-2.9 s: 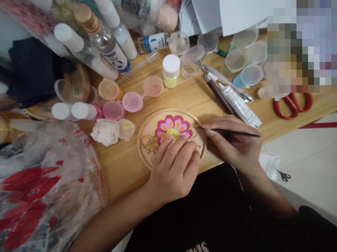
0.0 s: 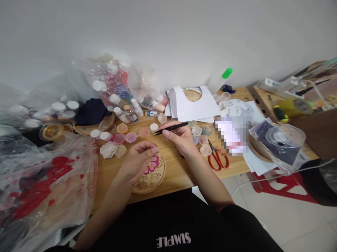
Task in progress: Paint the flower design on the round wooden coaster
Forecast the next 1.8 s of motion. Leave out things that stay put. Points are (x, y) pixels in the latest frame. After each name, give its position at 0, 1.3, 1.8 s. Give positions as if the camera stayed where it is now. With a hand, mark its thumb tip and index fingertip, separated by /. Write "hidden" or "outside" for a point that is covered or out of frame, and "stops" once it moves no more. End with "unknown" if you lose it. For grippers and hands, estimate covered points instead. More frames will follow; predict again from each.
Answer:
black metal tweezers: (172, 128) (165, 132) (178, 105)
left hand: (159, 149)/(153, 150) (128, 164)/(134, 163) unknown
right hand: (162, 132)/(161, 129) (155, 137)/(155, 132) (157, 108)/(154, 96)

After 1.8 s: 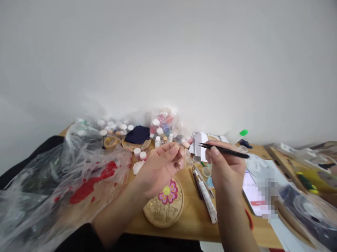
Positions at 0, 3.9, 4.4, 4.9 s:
black metal tweezers: (224, 150) hidden hidden (233, 175)

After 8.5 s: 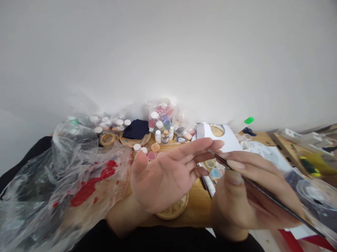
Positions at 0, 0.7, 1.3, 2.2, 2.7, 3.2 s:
left hand: (140, 147)/(211, 140) (147, 148)/(216, 145) (151, 149)/(215, 146) (148, 147)/(214, 145) (152, 148)/(215, 146) (152, 149)/(219, 145)
right hand: (239, 167)/(247, 163) (242, 164)/(249, 161) (243, 163)/(255, 161) (241, 165)/(247, 160) (239, 164)/(249, 162) (235, 162)/(249, 158)

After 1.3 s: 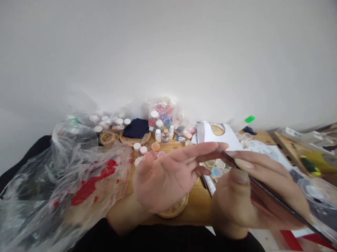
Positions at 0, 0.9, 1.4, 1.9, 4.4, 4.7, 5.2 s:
black metal tweezers: (269, 193) (267, 191) (268, 192) (269, 190) hidden (264, 184) (264, 182)
right hand: (243, 163)/(256, 161) (242, 165)/(247, 160) (239, 164)/(250, 162) (235, 162)/(249, 158) unknown

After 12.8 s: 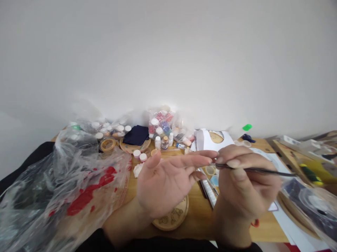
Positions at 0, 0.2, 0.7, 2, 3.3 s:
black metal tweezers: (253, 169) (253, 171) (254, 176) (261, 192) (259, 190)
right hand: (233, 166)/(233, 166) (231, 170)/(231, 167) (231, 173)/(229, 172) (224, 171)/(231, 170) (228, 172)/(232, 170)

